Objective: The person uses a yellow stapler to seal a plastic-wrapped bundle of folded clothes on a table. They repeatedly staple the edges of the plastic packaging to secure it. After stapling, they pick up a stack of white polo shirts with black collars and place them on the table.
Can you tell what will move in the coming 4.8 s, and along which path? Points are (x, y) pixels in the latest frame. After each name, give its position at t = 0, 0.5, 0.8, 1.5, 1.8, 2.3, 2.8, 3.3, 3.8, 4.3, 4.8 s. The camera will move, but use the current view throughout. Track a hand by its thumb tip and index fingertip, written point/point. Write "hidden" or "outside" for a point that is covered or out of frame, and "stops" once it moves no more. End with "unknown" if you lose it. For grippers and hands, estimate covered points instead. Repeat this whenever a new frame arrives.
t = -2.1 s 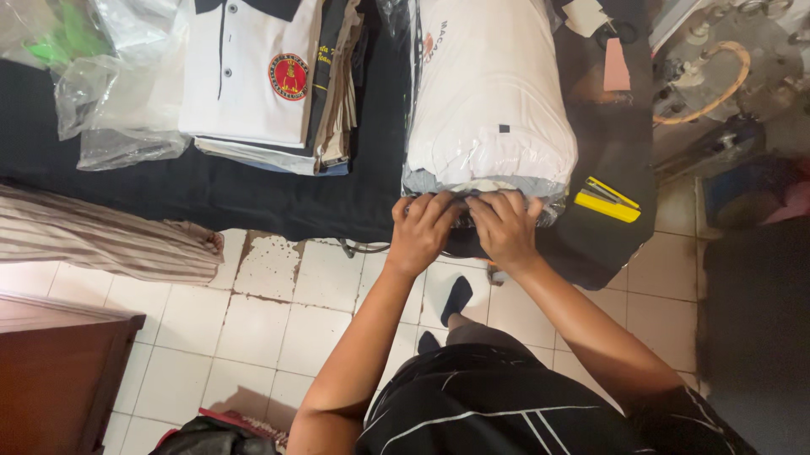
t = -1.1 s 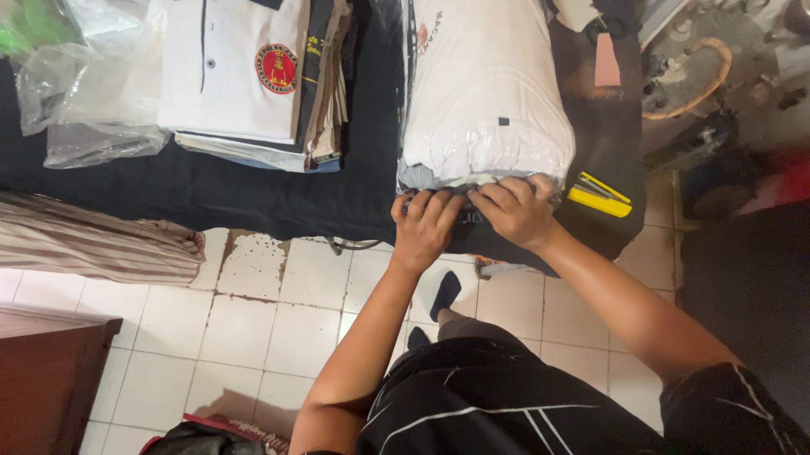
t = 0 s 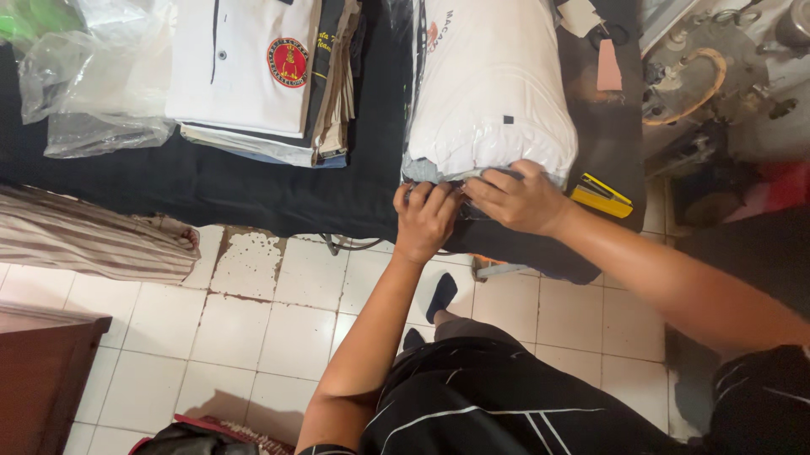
plastic-wrapped bundle of folded clothes: (490, 83) (493, 90) (493, 96) (489, 97) (489, 102) (493, 100) (495, 88) (492, 95) stops
yellow stapler: (602, 197) (602, 197) (602, 197) (602, 197) (597, 196) (495, 233) (486, 211) (479, 211) (476, 209) (481, 208) (471, 219)
left hand: (458, 198)/(457, 190) (452, 197)/(456, 192) (448, 201)/(456, 190) (444, 200)/(454, 193) (444, 200)/(455, 194) (447, 197)/(455, 190) (448, 200)/(456, 189) (449, 200)/(454, 190) (447, 198)/(454, 188) stops
right hand: (479, 199)/(472, 188) (476, 204)/(474, 194) (475, 203)/(475, 197) (531, 218)/(530, 211) (581, 207)/(601, 176) (490, 218)/(478, 214) (470, 184)/(470, 203) (460, 180)/(463, 197) (461, 181)/(463, 192) (466, 181)/(463, 188) (458, 192)/(459, 205)

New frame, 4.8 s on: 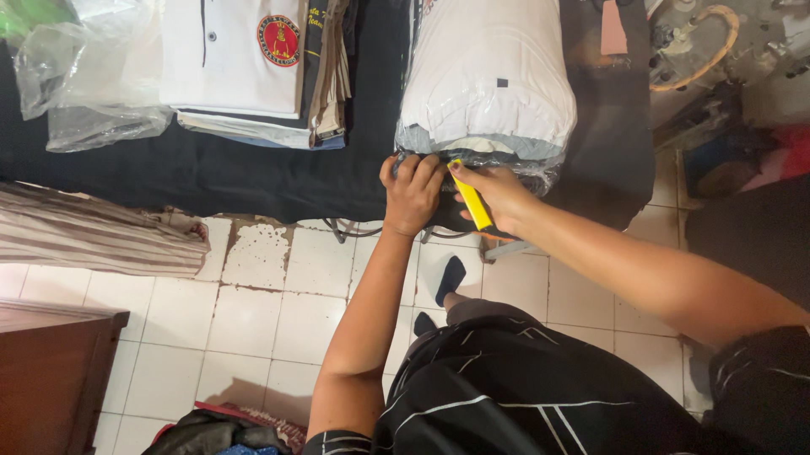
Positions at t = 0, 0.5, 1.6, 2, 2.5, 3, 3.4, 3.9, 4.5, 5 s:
plastic-wrapped bundle of folded clothes: (487, 71) (483, 73) (487, 64) (466, 60) (478, 60) (508, 48) (490, 68) (494, 83) (489, 76) (459, 91)
yellow stapler: (470, 196) (461, 186) (495, 239) (578, 231) (543, 194) (689, 60) (622, 40) (620, 84) (640, 153) (645, 61)
left hand: (437, 173)/(443, 164) (434, 176)/(438, 164) (403, 186)/(385, 167) (378, 186)/(389, 169) (340, 186)/(360, 166) (373, 185)/(370, 158) (359, 186)/(353, 176) (452, 229)/(405, 213) (389, 117)/(333, 98) (389, 135)/(356, 141)
right hand: (454, 169)/(457, 183) (440, 155)/(445, 169) (482, 218)/(475, 222) (585, 206)/(565, 202) (520, 180)/(521, 158) (647, 60)/(646, 37) (592, 39)/(584, 25) (608, 66)/(592, 67) (602, 176)/(597, 155) (604, 61)/(590, 53)

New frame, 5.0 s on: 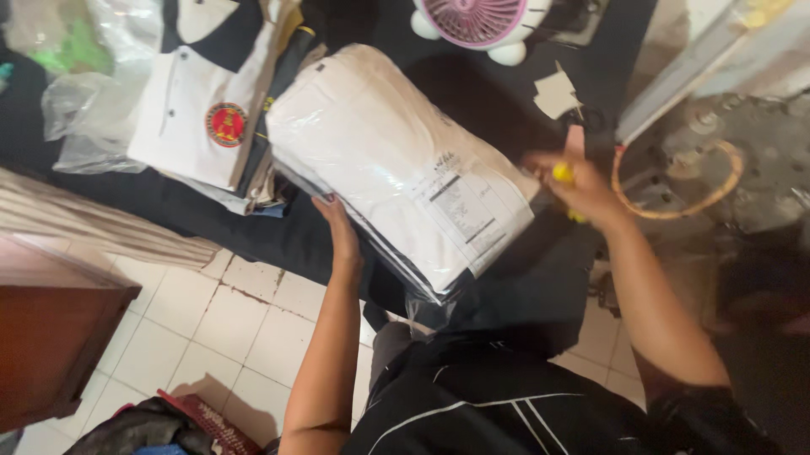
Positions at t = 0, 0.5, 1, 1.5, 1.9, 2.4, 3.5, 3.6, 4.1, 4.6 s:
plastic-wrapped bundle of folded clothes: (400, 174) (422, 207) (430, 207) (438, 201) (426, 181) (422, 180) (410, 181) (406, 175) (365, 189) (402, 167)
yellow stapler: (568, 190) (580, 299) (471, 72) (489, 87) (537, 194) (553, 210) stops
left hand: (335, 200)/(316, 196) (338, 239)/(351, 221) (324, 85)/(341, 81) (331, 95)/(348, 95) (393, 170)/(385, 132) (422, 210)/(407, 161) (397, 251)/(410, 243) (381, 253)/(391, 244) (357, 345)/(353, 274) (367, 257)/(340, 222)
right hand: (547, 173)/(539, 161) (578, 317)/(555, 286) (448, 79)/(444, 56) (462, 94)/(455, 72) (530, 205)/(541, 166) (516, 329)/(536, 244) (484, 287)/(465, 254) (479, 295)/(462, 257) (453, 305)/(436, 294) (494, 274)/(483, 262)

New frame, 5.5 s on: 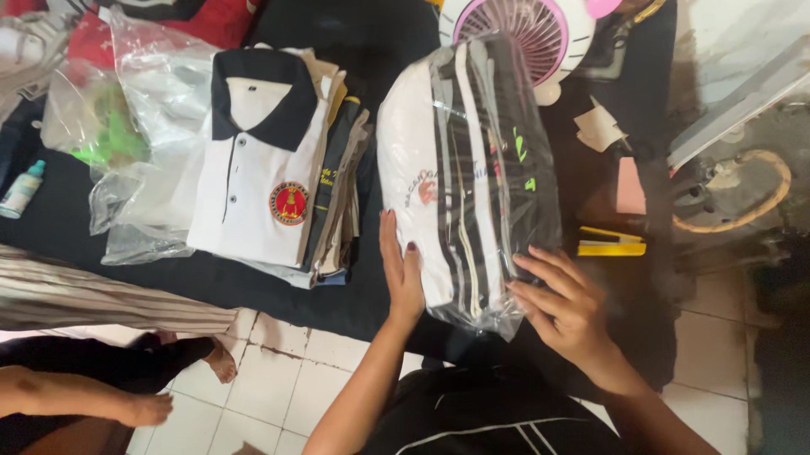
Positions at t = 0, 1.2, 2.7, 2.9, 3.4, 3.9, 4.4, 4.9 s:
plastic-wrapped bundle of folded clothes: (468, 183) (422, 199) stops
left hand: (410, 250)/(391, 217) (419, 323)/(405, 288) (430, 318)/(420, 308) (431, 321)/(423, 314) (426, 315)/(417, 311) (423, 312)/(411, 305) (421, 303)/(408, 306) (420, 302)/(405, 286)
right hand: (518, 299)/(513, 286) (449, 314)/(445, 291) (444, 317)/(437, 307) (446, 320)/(448, 316) (459, 319)/(460, 312) (462, 305)/(465, 303) (456, 302)/(464, 296) (459, 297)/(454, 293)

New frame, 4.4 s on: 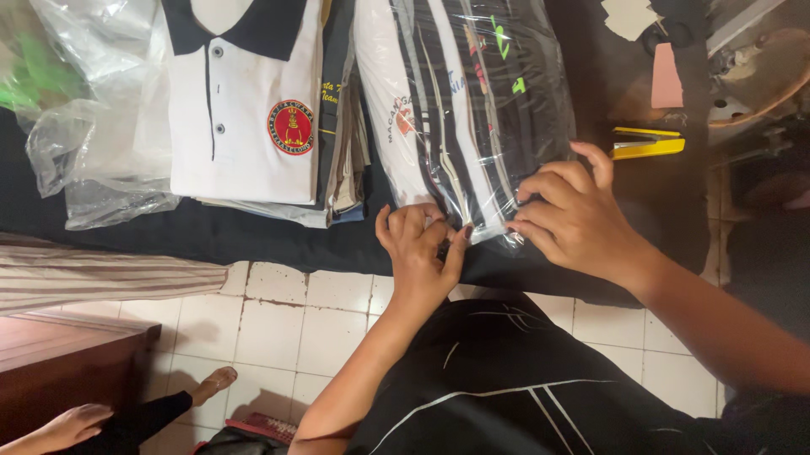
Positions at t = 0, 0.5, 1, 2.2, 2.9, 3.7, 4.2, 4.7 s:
plastic-wrapped bundle of folded clothes: (466, 104) (470, 101) (473, 98) (472, 80) (442, 142) (462, 151) (484, 141) (486, 166)
yellow stapler: (648, 144) (648, 144) (648, 144) (648, 144) (648, 144) (648, 144) (648, 144) (589, 163)
left hand: (467, 233)/(452, 239) (470, 231)/(452, 215) (495, 224)/(490, 214) (488, 226)/(467, 189) (392, 228)/(403, 188) (542, 266)/(500, 243) (558, 257)/(564, 249) (547, 269)/(548, 272)
right hand: (512, 226)/(522, 218) (514, 220)/(509, 216) (513, 223)/(512, 212) (527, 214)/(521, 214) (528, 164)/(530, 163) (532, 230)/(532, 230) (572, 234)/(574, 235) (585, 175)/(578, 133)

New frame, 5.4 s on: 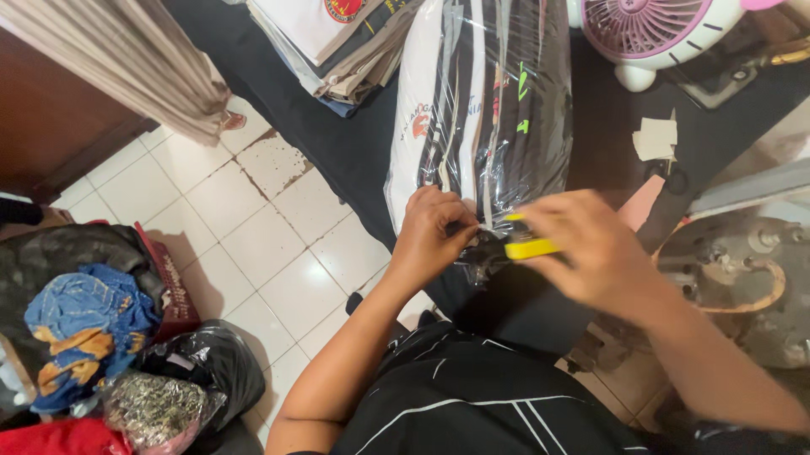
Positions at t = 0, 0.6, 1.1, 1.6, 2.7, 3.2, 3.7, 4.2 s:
plastic-wrapped bundle of folded clothes: (481, 120) (486, 103) (491, 106) (477, 116) (476, 119) (471, 119) (476, 123) (478, 122)
yellow stapler: (532, 239) (510, 237) (510, 238) (486, 234) (463, 243) stops
left hand: (474, 230)/(467, 228) (466, 232)/(466, 226) (469, 234)/(471, 226) (468, 233)/(467, 225) (447, 236)/(446, 232) (428, 239)/(421, 226) (429, 231)/(419, 228) (430, 230)/(424, 227)
right hand: (532, 263)/(531, 218) (487, 242)/(486, 211) (487, 236)/(490, 218) (475, 245)/(484, 232) (458, 257)/(458, 227) (458, 248)/(460, 228) (459, 252)/(462, 226) (458, 256)/(458, 223)

